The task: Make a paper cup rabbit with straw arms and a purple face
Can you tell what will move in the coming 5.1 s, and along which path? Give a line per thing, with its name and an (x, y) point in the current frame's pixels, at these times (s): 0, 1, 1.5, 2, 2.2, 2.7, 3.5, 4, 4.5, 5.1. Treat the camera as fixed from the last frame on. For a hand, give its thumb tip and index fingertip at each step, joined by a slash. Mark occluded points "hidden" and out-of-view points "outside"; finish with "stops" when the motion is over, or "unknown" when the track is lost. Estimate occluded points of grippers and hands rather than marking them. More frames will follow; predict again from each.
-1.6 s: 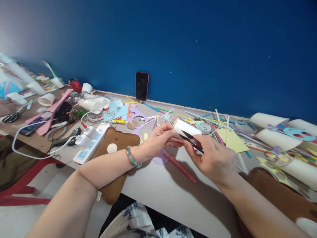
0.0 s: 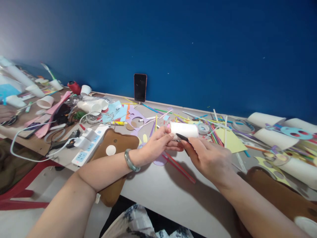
white paper cup: (184, 130) (180, 134) (178, 134) (178, 133) (176, 132) (176, 133) (184, 144) (186, 146) (188, 148) (183, 133)
black thread snips: (183, 138) (185, 144) (186, 144) (187, 142) (188, 143) (189, 144) (192, 143) (194, 143) (195, 144) (200, 135)
left hand: (179, 133)/(171, 134) (182, 145)/(178, 142) (183, 145)/(178, 141) (182, 140)/(175, 138) (184, 142)/(177, 140) (183, 144)/(177, 141) (183, 137)/(175, 140) (183, 137)/(176, 140) (185, 139)/(177, 140) (178, 128)/(172, 130)
right hand: (183, 142)/(190, 147) (185, 143)/(182, 144) (185, 144)/(182, 141) (183, 142)/(182, 141) (184, 142)/(183, 141) (186, 143)/(185, 141) (185, 144)/(193, 147) (186, 144)/(198, 152) (187, 144)/(201, 154) (184, 139)/(198, 132)

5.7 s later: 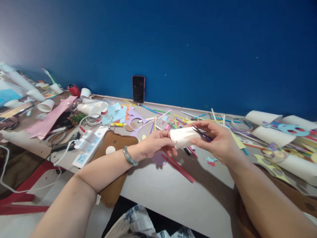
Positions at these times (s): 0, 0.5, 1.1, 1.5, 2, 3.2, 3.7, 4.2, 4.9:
white paper cup: (185, 138) (180, 122) (179, 122) (177, 122) (177, 122) (180, 123) (177, 123) (178, 125) (180, 126)
black thread snips: (202, 134) (189, 141) (186, 138) (186, 138) (187, 139) (193, 136) (189, 138) (188, 139) (193, 139)
left hand: (177, 144)/(176, 142) (172, 131)/(171, 133) (173, 131)/(171, 133) (174, 132)/(172, 133) (175, 131)/(172, 134) (176, 132)/(175, 137) (175, 130)/(170, 137) (177, 132)/(173, 138) (176, 132)/(173, 137)
right hand: (187, 137)/(190, 126) (182, 141)/(186, 136) (183, 140)/(184, 135) (182, 139)/(184, 135) (183, 139)/(186, 136) (189, 137)/(190, 137) (184, 139)/(187, 135) (184, 140)/(187, 139) (187, 139)/(188, 138)

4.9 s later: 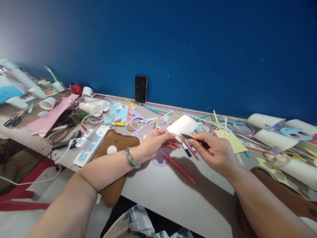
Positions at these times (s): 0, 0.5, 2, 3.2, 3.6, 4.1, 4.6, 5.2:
white paper cup: (182, 127) (183, 127) (191, 135) (185, 130) (185, 131) (183, 134) (184, 131) (181, 126)
black thread snips: (195, 140) (192, 140) (213, 130) (196, 145) (198, 144) (196, 144) (201, 140) (186, 141)
left hand: (179, 133)/(175, 138) (178, 134)/(172, 138) (175, 142)/(178, 146) (177, 133)/(174, 134) (179, 134)/(172, 134) (182, 141)/(180, 140) (176, 130)/(173, 133) (177, 133)/(174, 136)
right hand: (190, 140)/(190, 140) (189, 141)/(190, 140) (208, 136)/(198, 123) (189, 144)/(186, 127) (190, 144)/(188, 127) (189, 144)/(184, 130) (187, 139)/(197, 131) (182, 142)/(184, 139)

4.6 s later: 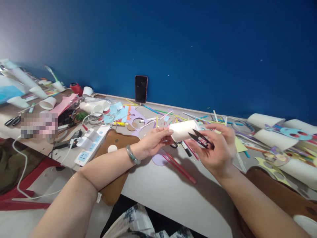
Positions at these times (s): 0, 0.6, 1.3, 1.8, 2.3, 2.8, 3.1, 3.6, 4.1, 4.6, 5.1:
white paper cup: (184, 131) (182, 125) (181, 125) (180, 125) (181, 126) (180, 123) (181, 123) (182, 124) (181, 126) (175, 125) (181, 125)
black thread snips: (202, 139) (186, 140) (188, 139) (188, 139) (189, 140) (190, 138) (187, 139) (188, 139) (190, 135) (193, 130) (188, 138)
left hand: (176, 130)/(173, 133) (177, 133)/(174, 136) (179, 133)/(173, 137) (179, 133)/(173, 137) (180, 136)/(174, 139) (176, 129)/(170, 133) (178, 132)/(171, 136) (179, 133)/(172, 138) (177, 132)/(171, 135) (168, 126)/(165, 128) (175, 130)/(172, 133)
right hand: (187, 138)/(197, 131) (183, 142)/(184, 138) (184, 140)/(187, 143) (184, 140)/(187, 143) (185, 141)/(188, 145) (185, 138)/(188, 140) (183, 140)/(186, 141) (184, 142)/(188, 144) (189, 136)/(189, 142) (190, 131)/(194, 133) (183, 141)/(186, 138)

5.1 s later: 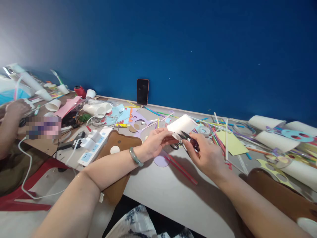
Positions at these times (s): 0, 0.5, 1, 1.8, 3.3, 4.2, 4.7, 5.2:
white paper cup: (182, 126) (178, 122) (176, 124) (178, 124) (182, 130) (186, 137) (164, 117) (163, 123)
black thread snips: (189, 139) (189, 140) (189, 141) (187, 139) (185, 142) (188, 148) (188, 149) (183, 148)
bunch of pink straws: (181, 169) (181, 169) (181, 169) (181, 169) (181, 169) (181, 169) (181, 169) (194, 153)
left hand: (177, 131)/(173, 135) (180, 134)/(174, 136) (181, 137)/(178, 134) (182, 138)/(179, 136) (179, 140)/(174, 140) (183, 144)/(177, 149) (159, 116)/(153, 116) (168, 132)/(162, 114)
right hand: (184, 142)/(187, 140) (185, 143)/(190, 141) (186, 144)/(190, 144) (185, 142)/(192, 146) (187, 144)/(188, 147) (188, 147)/(183, 145) (186, 149)/(189, 148) (191, 148)/(183, 141)

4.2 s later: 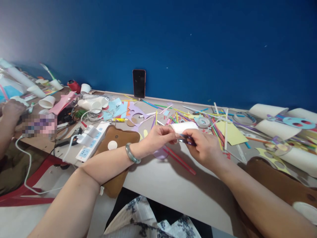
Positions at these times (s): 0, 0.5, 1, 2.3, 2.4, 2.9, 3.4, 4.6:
white paper cup: (184, 128) (162, 109) (161, 115) (176, 141) (177, 143) (179, 136) (179, 136) (181, 138)
bunch of pink straws: (180, 160) (180, 160) (192, 145) (208, 132) (212, 133) (203, 146) (203, 154) (210, 154)
left hand: (181, 135)/(175, 141) (156, 108)/(150, 109) (166, 124)/(159, 106) unknown
right hand: (187, 139)/(182, 137) (185, 141)/(188, 140) (190, 140)/(182, 134) (200, 128)/(201, 128) (203, 129)/(205, 129) (190, 141)/(190, 142) (191, 141)/(192, 147) (191, 141)/(195, 147)

